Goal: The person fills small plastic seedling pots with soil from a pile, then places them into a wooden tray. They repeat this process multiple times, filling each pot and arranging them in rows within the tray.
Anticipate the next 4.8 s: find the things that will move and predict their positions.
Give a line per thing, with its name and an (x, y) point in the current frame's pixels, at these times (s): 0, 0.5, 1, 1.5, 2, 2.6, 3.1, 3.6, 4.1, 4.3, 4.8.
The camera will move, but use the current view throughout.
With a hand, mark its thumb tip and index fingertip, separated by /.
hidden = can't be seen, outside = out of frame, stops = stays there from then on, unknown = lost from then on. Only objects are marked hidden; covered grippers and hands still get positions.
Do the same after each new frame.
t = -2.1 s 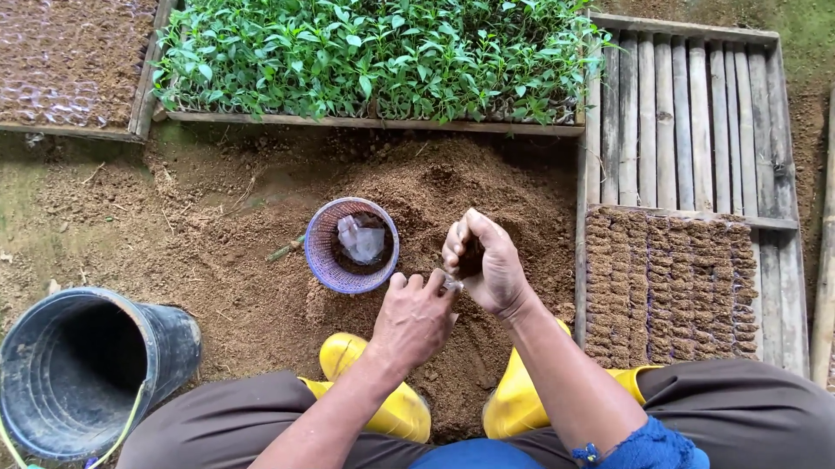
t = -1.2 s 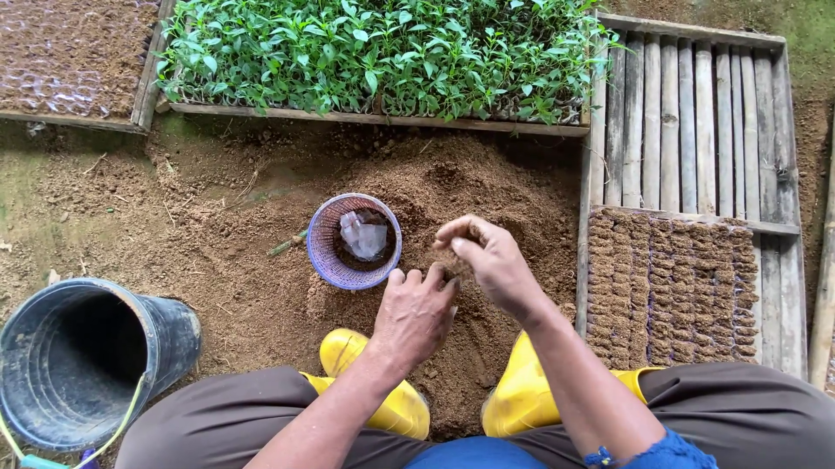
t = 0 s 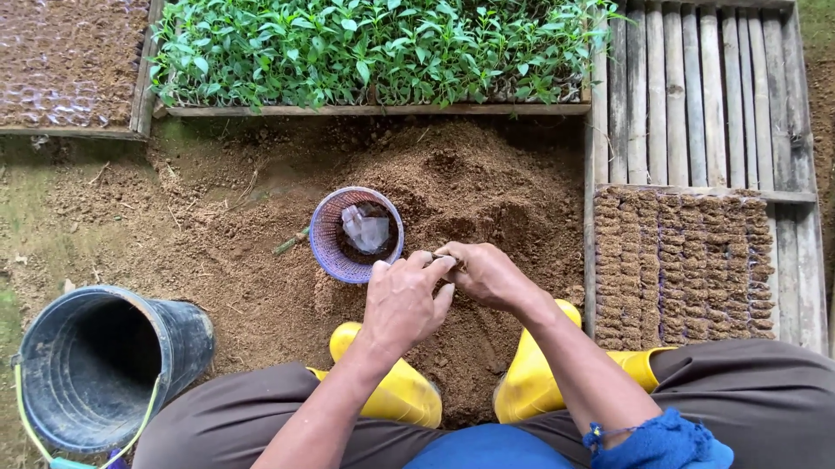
small clear plastic seedling pot: (447, 263) (449, 242) (443, 246) (440, 247) (440, 251) (435, 248) (435, 247) (442, 246) (444, 245) (444, 250) (460, 265)
left hand: (450, 286)/(453, 265) (431, 278)/(421, 235) (457, 272)/(449, 230) (458, 266)/(451, 235) (460, 263)/(456, 240) (455, 263)/(450, 241) (455, 260)/(450, 237) (458, 259)/(458, 232) (459, 264)/(456, 228) (455, 267)/(454, 232) (473, 285)/(471, 251)
right hand: (446, 275)/(439, 266) (441, 262)/(439, 248) (429, 266)/(428, 243) (429, 268)/(428, 242) (441, 259)/(430, 237) (473, 247)/(432, 249) (463, 261)/(457, 241) (460, 287)/(463, 284) (488, 182)/(478, 206) (494, 162)/(491, 199) (470, 192)/(471, 234)

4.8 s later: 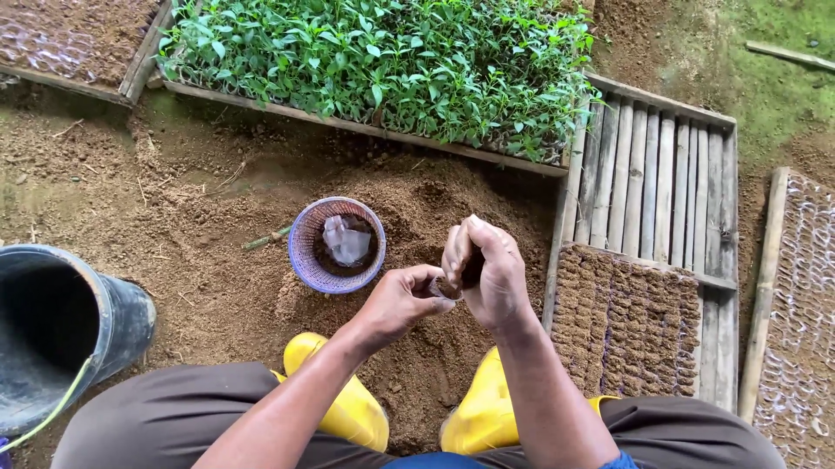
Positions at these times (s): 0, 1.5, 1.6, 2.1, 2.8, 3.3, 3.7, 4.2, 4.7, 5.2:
small clear plastic seedling pot: (445, 288) (441, 272) (439, 269) (440, 268) (444, 268) (436, 275) (439, 275) (446, 275) (445, 267) (434, 261)
left hand: (455, 309)/(457, 277) (454, 297)/(455, 258) (453, 291)/(452, 252) (453, 290)/(449, 254) (454, 291)/(453, 258) (458, 290)/(458, 259) (458, 294)/(458, 269) (455, 295)/(456, 269) (457, 284)/(457, 254) (449, 275)/(449, 246)
right hand: (471, 221)/(466, 259) (472, 250)/(441, 241) (460, 259)/(438, 243) (445, 257)/(444, 255) (450, 250)/(447, 257) (434, 269)/(432, 257) (432, 267)/(433, 259) (450, 255)/(454, 258) (456, 252)/(449, 258) (459, 276)/(429, 246)

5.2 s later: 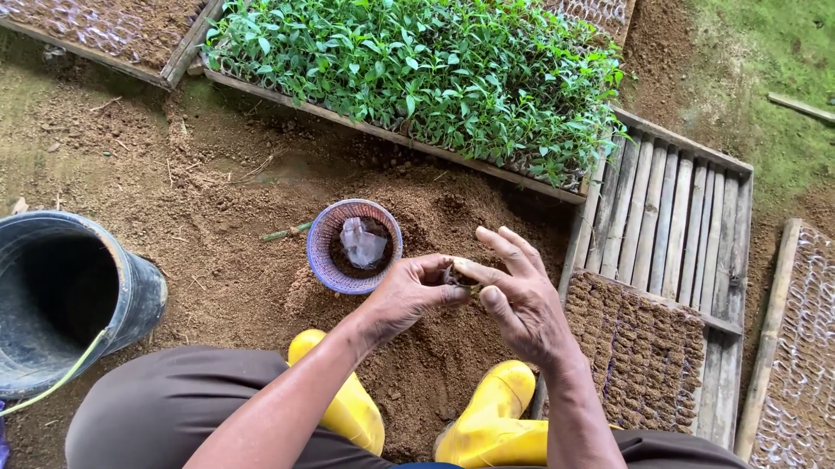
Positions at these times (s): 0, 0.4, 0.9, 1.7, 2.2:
small clear plastic seedling pot: (459, 275) (461, 273) (458, 280) (461, 280) (440, 294)
left hand: (474, 291)/(475, 262) (469, 293)/(471, 260) (473, 298)/(476, 270) (464, 301)/(467, 258) (440, 321)/(449, 256)
right hand: (488, 293)/(458, 260) (477, 284)/(474, 267) (482, 301)/(454, 274) (496, 285)/(486, 243) (461, 306)/(460, 301)

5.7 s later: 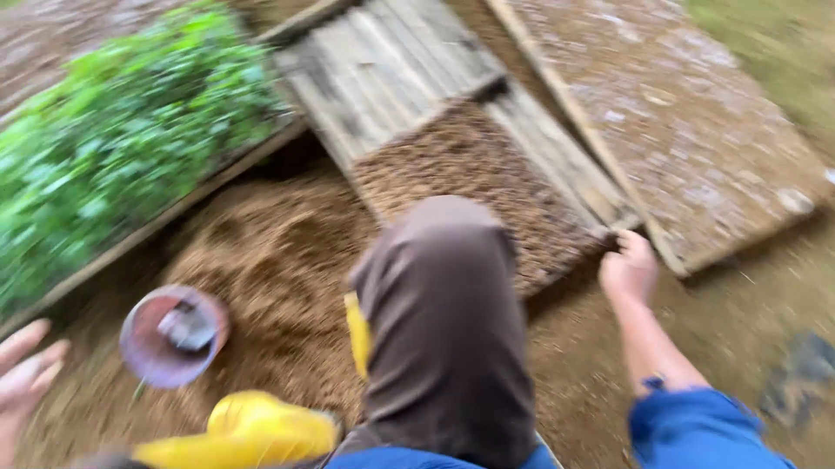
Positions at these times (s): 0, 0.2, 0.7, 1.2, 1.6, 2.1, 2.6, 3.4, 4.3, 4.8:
small clear plastic seedling pot: hidden hidden hidden hidden hidden hidden (173, 340) (143, 341) (115, 267) (150, 256)
left hand: (33, 371)/(35, 332) outside outside (103, 317)/(100, 314) (188, 336)/(180, 357) (202, 341)/(204, 356) (169, 360)/(169, 348) (148, 356)/(166, 358) (110, 283)/(155, 265) (119, 276)/(132, 280)
right hand: (616, 259)/(618, 233) (623, 230)/(623, 206) (437, 93)/(427, 57) (104, 204)/(161, 191) (179, 235)/(164, 206) (195, 244)/(174, 217) (192, 254)/(176, 226) (210, 249)/(199, 227) (141, 252)/(159, 252) (162, 246)/(171, 255)

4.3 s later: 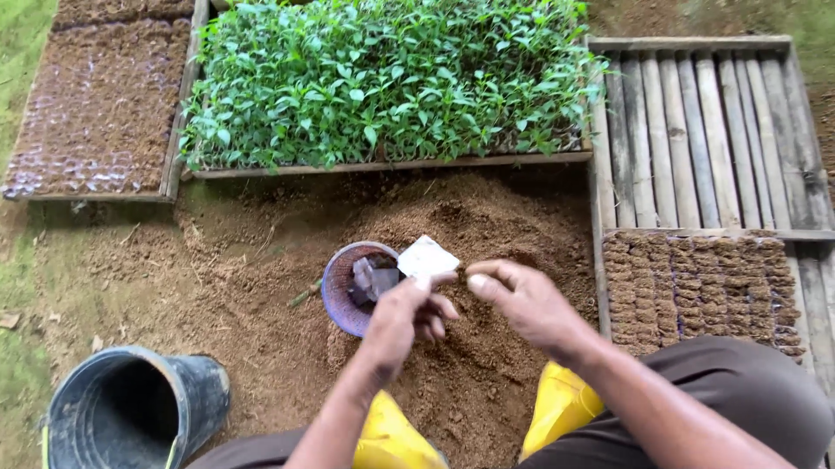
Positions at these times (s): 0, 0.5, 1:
small clear plastic seedling pot: (427, 261) (465, 274) (453, 310)
left hand: (423, 279)/(454, 276) (436, 280)/(438, 285) (458, 295)/(458, 293)
right hand: (478, 280)/(470, 272) (486, 276)/(482, 283) (464, 303)/(464, 313)

